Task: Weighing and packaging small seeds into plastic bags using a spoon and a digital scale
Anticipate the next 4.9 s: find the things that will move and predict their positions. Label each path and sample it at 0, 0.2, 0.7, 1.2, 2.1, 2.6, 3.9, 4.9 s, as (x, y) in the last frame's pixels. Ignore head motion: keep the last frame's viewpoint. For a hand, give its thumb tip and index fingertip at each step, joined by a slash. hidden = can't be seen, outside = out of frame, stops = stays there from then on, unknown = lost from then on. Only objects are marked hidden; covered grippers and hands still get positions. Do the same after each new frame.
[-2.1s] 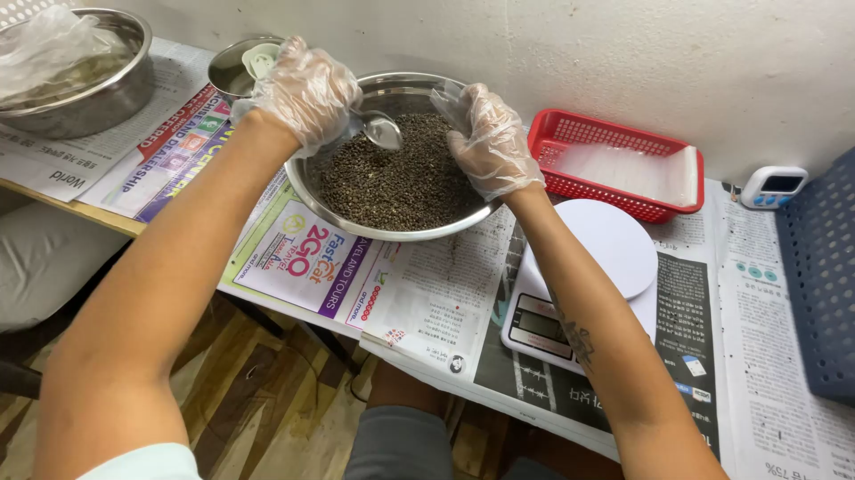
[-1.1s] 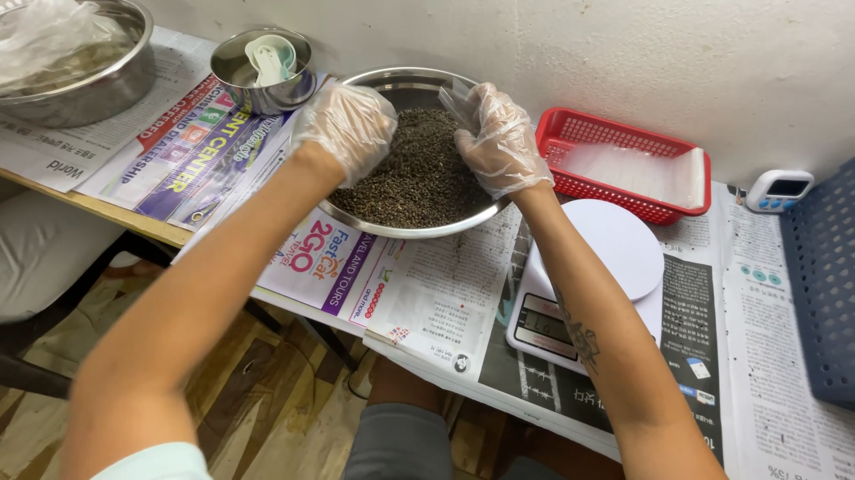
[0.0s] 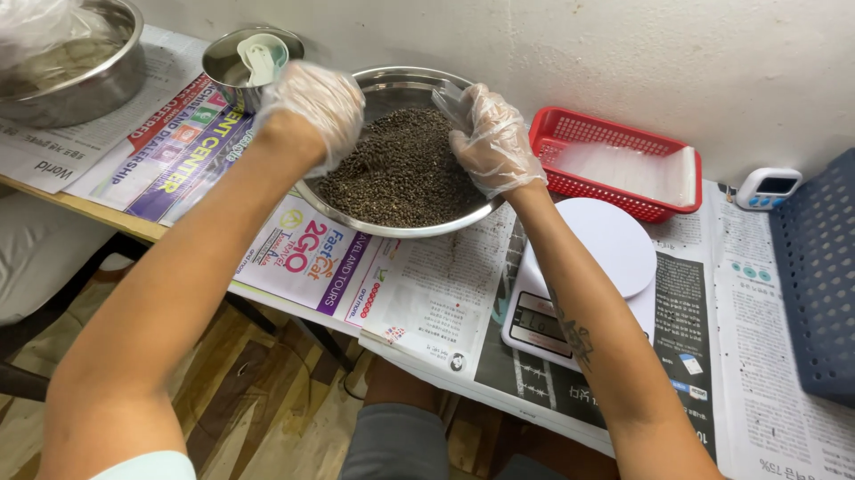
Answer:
metal spoon: (353, 138) (349, 138) (350, 117) (378, 86) (363, 87) (358, 102) (397, 173) (397, 173)
small clear plastic bag: (449, 103) (449, 105) (443, 111) (435, 120) (494, 94) (452, 103) (455, 91) (437, 91)
left hand: (338, 107)/(317, 142) (320, 122)/(308, 128) (317, 103)/(306, 105) (350, 59)/(343, 52) (335, 75)/(310, 81) (320, 87)/(309, 90) (422, 115)/(431, 116) (426, 110)/(432, 95)
right hand: (458, 131)/(464, 110) (458, 133)/(464, 110) (456, 136)/(455, 121) (450, 144)/(454, 126) (485, 82)/(484, 82) (459, 125)/(466, 114) (438, 118)/(455, 97) (435, 110)/(444, 95)

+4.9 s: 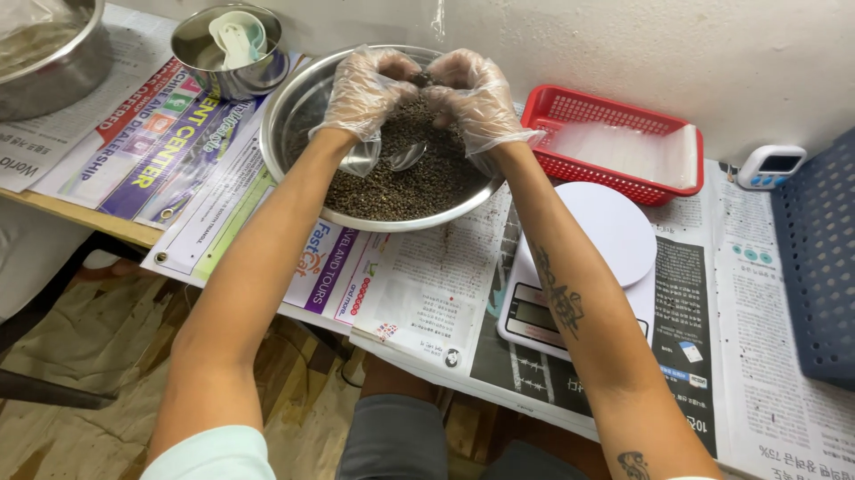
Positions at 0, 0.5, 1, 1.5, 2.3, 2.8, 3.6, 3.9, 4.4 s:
small clear plastic bag: (425, 72) (423, 70) (428, 73) (423, 77) (422, 79) (422, 84) (464, 78) (594, 122) (611, 210)
left hand: (414, 92)/(420, 76) (408, 85)/(415, 67) (423, 93)/(425, 74) (413, 84)/(421, 79) (417, 86)/(419, 78) (416, 96)/(419, 80) (454, 86)/(455, 84) (600, 106)/(597, 115) (607, 206)/(606, 193)
right hand: (424, 93)/(433, 76) (427, 87)/(439, 82) (433, 69)/(433, 75) (428, 85)/(434, 83) (421, 107)/(426, 77) (427, 85)/(432, 94) (478, 78)/(480, 81) (605, 119)/(605, 114) (617, 221)/(619, 205)

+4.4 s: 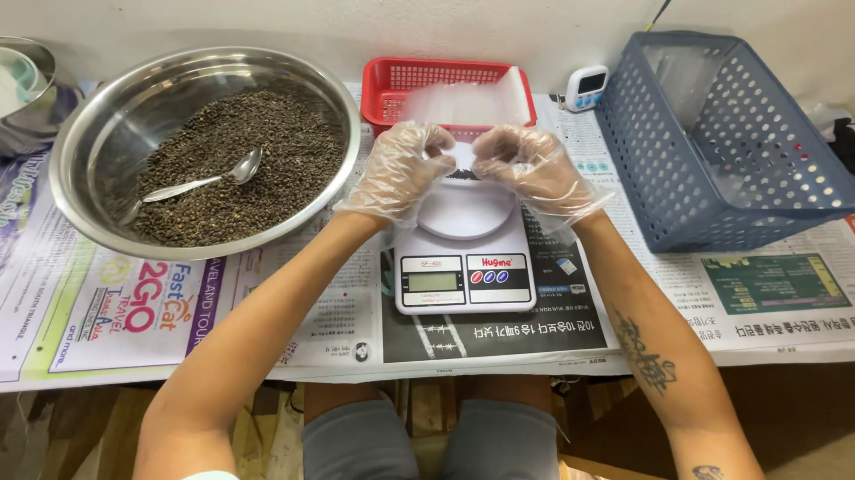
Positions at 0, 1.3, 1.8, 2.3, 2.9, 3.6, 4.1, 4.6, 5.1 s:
small clear plastic bag: (462, 160) (451, 153) (451, 153) (450, 153) (455, 159) (458, 159) (459, 159) (519, 164) (746, 103)
left hand: (459, 157)/(455, 145) (441, 149)/(447, 141) (447, 155)/(452, 152) (447, 150)/(441, 152) (449, 156)/(447, 154) (447, 154)/(446, 149) (449, 166)/(452, 152) (527, 163)/(518, 159) (730, 71)/(750, 89)
right hand: (468, 169)/(466, 153) (453, 165)/(462, 145) (452, 153)/(458, 148) (462, 154)/(465, 145) (458, 159)/(464, 148) (457, 154)/(463, 151) (443, 164)/(452, 146) (514, 160)/(517, 158) (765, 85)/(762, 75)

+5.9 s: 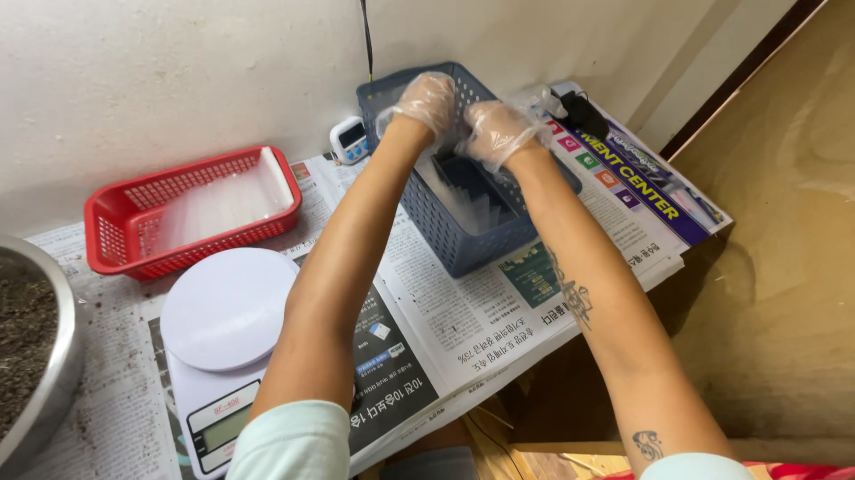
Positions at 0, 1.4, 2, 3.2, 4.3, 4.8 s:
small clear plastic bag: hidden hidden hidden (204, 254) (211, 279) (207, 257)
left hand: (475, 136)/(435, 115) (149, 236)/(172, 217) (151, 224)/(148, 210) (171, 274)/(143, 257) (153, 310)/(166, 310) outside/(64, 282)
right hand: (459, 147)/(472, 132) (222, 228)/(206, 225) (200, 266)/(218, 277) (173, 292)/(185, 262) (173, 321)/(193, 323) (204, 319)/(181, 290)

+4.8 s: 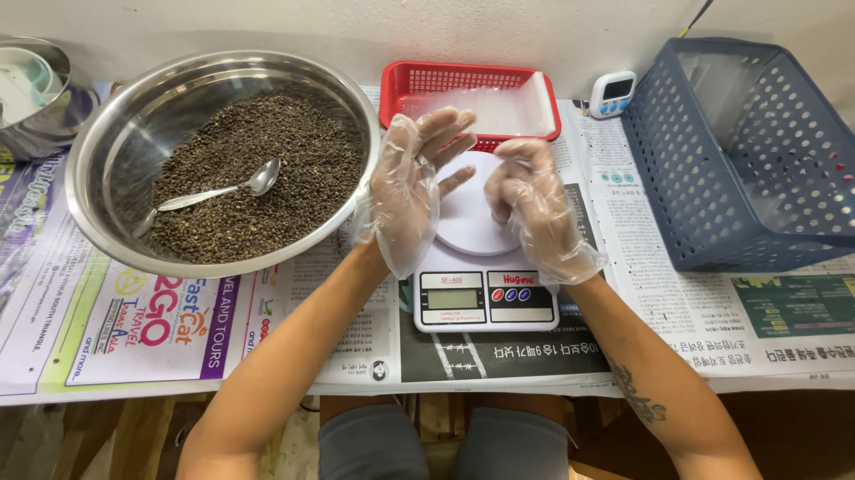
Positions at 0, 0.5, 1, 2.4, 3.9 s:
small clear plastic bag: (492, 144) (495, 144) (333, 96) (332, 156) (332, 156)
left hand: (400, 120)/(454, 111) (436, 119)/(457, 102) (362, 143)/(364, 180) (545, 69)/(554, 78) outside
right hand: (505, 187)/(504, 156) (495, 187)/(481, 168) (331, 95)/(322, 86) (540, 87)/(542, 101) (648, 149)/(672, 133)

